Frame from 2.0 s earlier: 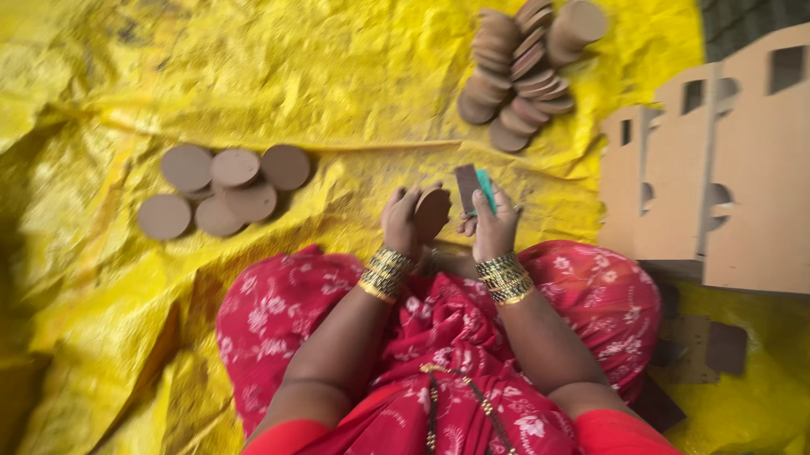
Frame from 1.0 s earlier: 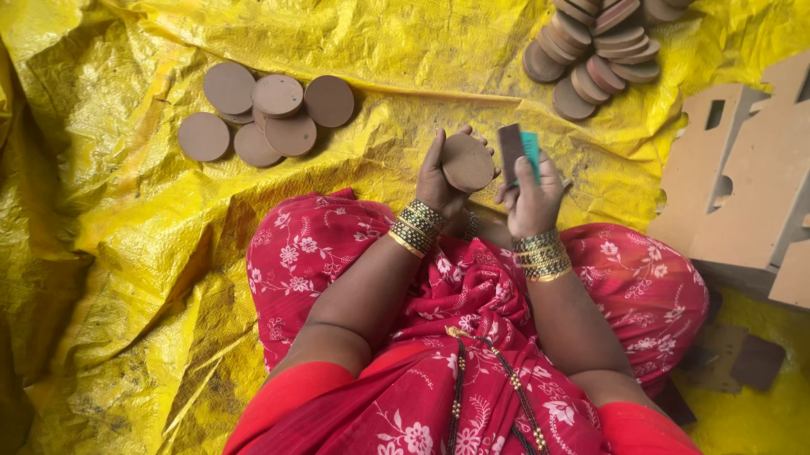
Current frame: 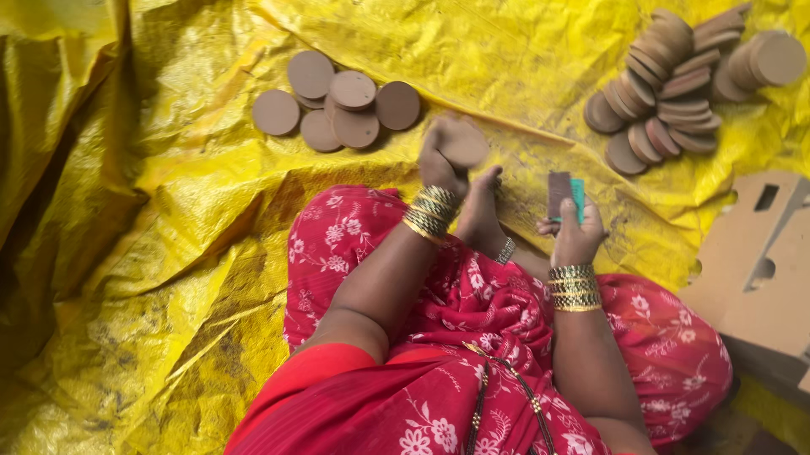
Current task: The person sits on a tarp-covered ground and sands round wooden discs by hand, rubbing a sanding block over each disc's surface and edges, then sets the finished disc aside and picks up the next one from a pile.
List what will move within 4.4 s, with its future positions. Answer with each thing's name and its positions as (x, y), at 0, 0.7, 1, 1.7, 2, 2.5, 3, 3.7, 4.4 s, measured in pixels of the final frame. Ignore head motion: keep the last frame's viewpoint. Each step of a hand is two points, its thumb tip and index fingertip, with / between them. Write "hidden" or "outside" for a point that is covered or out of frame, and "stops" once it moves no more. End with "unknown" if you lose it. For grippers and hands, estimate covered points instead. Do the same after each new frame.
round brown wooden disc: (462, 143) (361, 111) stops
brown sandpaper with green backing: (566, 197) (527, 192) (515, 197) (512, 212) (526, 220) (518, 227) (529, 224) (667, 271) (664, 249)
left hand: (435, 121)/(450, 115) (524, 188)/(518, 172) (512, 189)/(519, 179) (516, 194)/(523, 190) (520, 209)/(524, 202) (520, 210)/(526, 207) (521, 212)/(528, 198) (601, 261)/(581, 253) (537, 283)/(531, 269)
right hand: (565, 198)/(562, 192) (533, 211)/(538, 193) (531, 211)/(540, 192) (531, 229)/(528, 211) (541, 224)/(547, 210) (539, 244)/(537, 224) (541, 266)/(563, 229) (667, 263)/(679, 254) (660, 244)/(678, 228)

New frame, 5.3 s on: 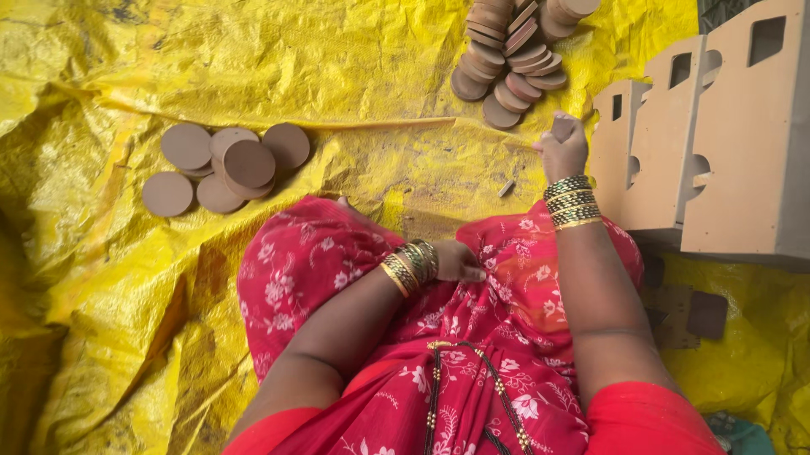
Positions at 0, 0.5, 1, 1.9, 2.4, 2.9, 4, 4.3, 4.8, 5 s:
brown sandpaper with green backing: (562, 129) (550, 112) (470, 68) (477, 161) (442, 176) (445, 179) (460, 161) (438, 180) (442, 174) (450, 172)
left hand: (487, 275)/(475, 270) (429, 161)/(433, 159) (438, 172)/(438, 169) (411, 155)/(430, 165) (430, 172)/(433, 179) (423, 161)/(439, 175) (437, 162)/(446, 180) (422, 160)/(436, 167) (428, 161)/(439, 173) (429, 161)/(435, 173)
right hand: (544, 131)/(554, 109) (527, 99)/(540, 99) (465, 71)/(467, 32) (474, 156)/(478, 141) (435, 170)/(440, 153) (441, 165)/(439, 166) (464, 140)/(459, 140) (440, 162)/(442, 158) (445, 154)/(444, 148) (451, 152)/(448, 149)

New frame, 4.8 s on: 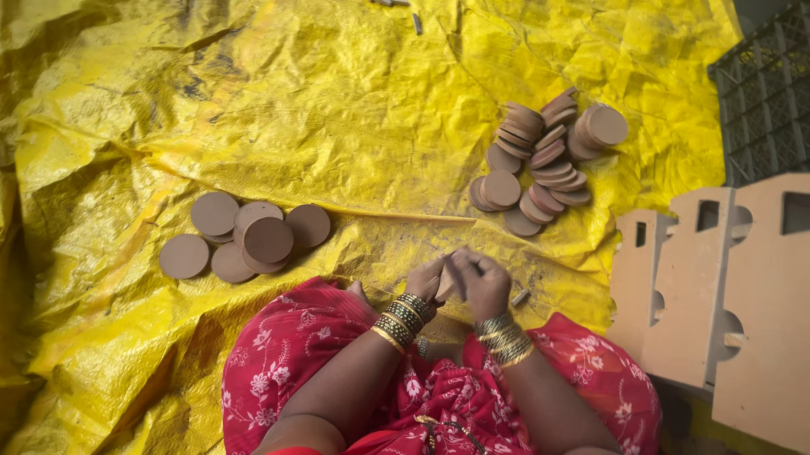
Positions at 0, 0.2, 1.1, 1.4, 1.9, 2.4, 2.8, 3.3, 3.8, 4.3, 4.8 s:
brown sandpaper with green backing: (456, 277) (464, 276) (470, 270) (438, 291) (470, 266) (448, 281) (476, 267) (479, 274) (464, 273) stops
round brown wooden disc: (447, 281) (450, 281) (455, 287) (447, 269) (457, 291) (446, 284) (457, 287) (448, 286) (446, 280) (447, 286) (453, 296)
left hand: (444, 256)/(454, 268) (445, 256)/(450, 267) (443, 265)/(454, 279) (434, 254)/(448, 264) (453, 267)/(460, 286) (456, 291)/(464, 276) (455, 259)/(454, 272) (438, 239)/(438, 250) (436, 251)/(453, 268) (445, 257)/(457, 284) (452, 266)/(460, 283)
right hand: (461, 258)/(461, 251) (468, 257)/(465, 253) (475, 250)/(468, 253) (440, 278)/(442, 269) (476, 245)/(471, 244) (452, 259)/(452, 251) (480, 244)/(472, 247) (467, 263)/(473, 247) (459, 254)/(470, 235) (463, 255)/(462, 254) (467, 255)/(463, 253)

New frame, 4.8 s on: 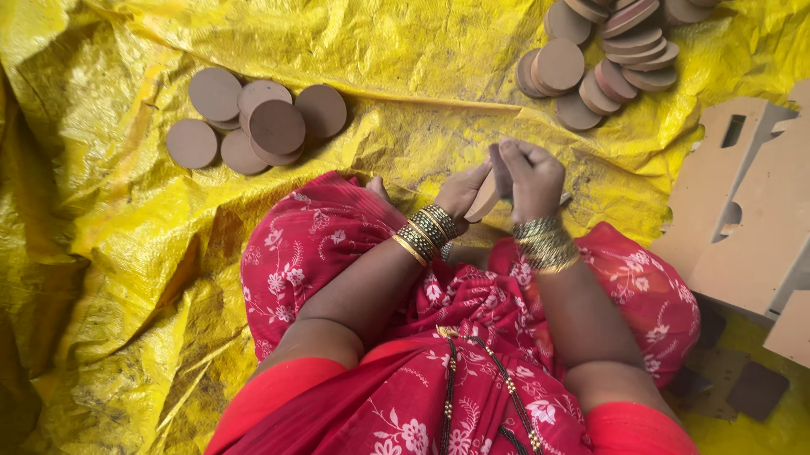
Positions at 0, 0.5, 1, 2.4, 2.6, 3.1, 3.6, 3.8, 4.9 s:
brown sandpaper with green backing: (500, 169) (511, 161) (504, 167) (492, 184) (505, 165) (490, 151) (449, 193) (466, 174) (492, 150)
round brown wooden disc: (483, 196) (496, 192) (498, 188) (483, 182) (491, 184) (470, 174) (477, 167) (475, 170) (474, 174)
left hand: (486, 162)/(493, 182) (498, 165)/(514, 152) (513, 216)/(507, 135) (503, 215)/(482, 131) (494, 215)/(505, 158) (446, 137)/(489, 139) (458, 141)/(493, 137) (460, 140)/(493, 137) (458, 143)/(486, 140)
right hand: (505, 151)/(500, 149) (521, 138)/(514, 139) (518, 139)/(513, 138) (502, 155)/(500, 152) (511, 145)/(508, 151) (490, 165)/(508, 132) (476, 182)/(471, 152) (476, 186)/(468, 158) (496, 167)/(498, 138)

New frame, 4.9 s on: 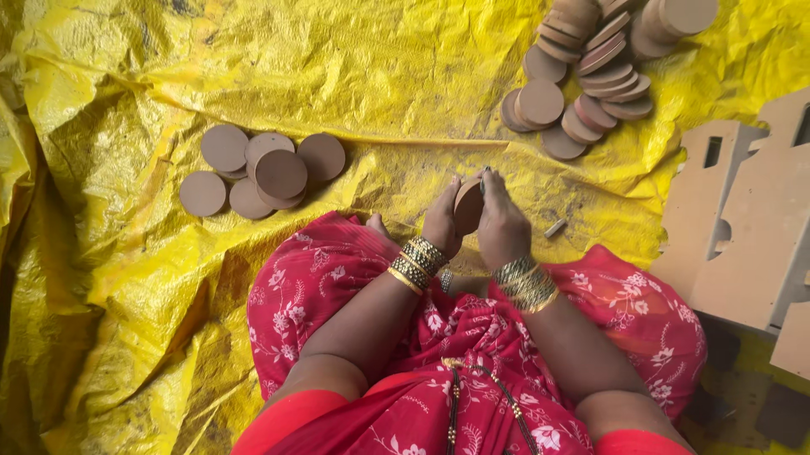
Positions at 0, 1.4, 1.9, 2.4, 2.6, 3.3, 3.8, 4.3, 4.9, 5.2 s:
brown sandpaper with green backing: (482, 185) (483, 201) (464, 184) (448, 235) (446, 227) (442, 240) (440, 231) (529, 175) (509, 190) (521, 184)
round brown wooden disc: (468, 207) (464, 197) (465, 203) (460, 194) (462, 197) (454, 192) (454, 194) (481, 206) (491, 219) (495, 216)
left hand: (451, 179)/(478, 176) (435, 173)/(467, 167) (448, 165)/(481, 166) (448, 165)/(470, 160) (453, 168)/(475, 164) (441, 164)/(460, 157) (443, 170)/(460, 166) (473, 191)/(485, 184) (499, 229)/(504, 204) (502, 231)/(503, 207)
right hand: (487, 200)/(486, 173) (487, 223)/(487, 191) (479, 200)/(468, 173) (464, 237)/(444, 218) (462, 234)/(442, 213) (459, 243)/(441, 223) (462, 235)/(443, 208) (536, 174)/(531, 161) (518, 168)/(512, 171) (526, 162)/(523, 171)

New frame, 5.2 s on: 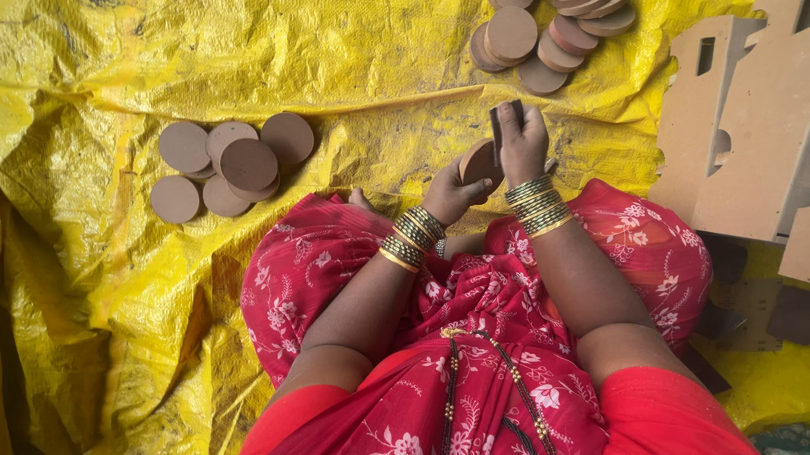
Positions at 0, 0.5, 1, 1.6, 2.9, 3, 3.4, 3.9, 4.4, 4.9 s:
brown sandpaper with green backing: (502, 129) (498, 140) (517, 135) (485, 150) (490, 143) (499, 141) (513, 121) (523, 122) (494, 149) (526, 124)
left hand: (489, 183)/(488, 157) (493, 189)/(492, 176) (492, 189)/(490, 175) (495, 193)/(494, 188) (496, 188)/(495, 176) (496, 189)/(494, 170) (489, 188)/(490, 172) (489, 192)/(491, 178) stops
right hand: (504, 105)/(503, 115) (498, 104)/(497, 122) (514, 100)/(514, 120) (478, 123)/(502, 132) (476, 120)/(488, 129) (492, 110)/(499, 125) (501, 109)/(511, 104) (511, 104)/(510, 118) (499, 115)/(500, 132) (518, 103)/(514, 127)

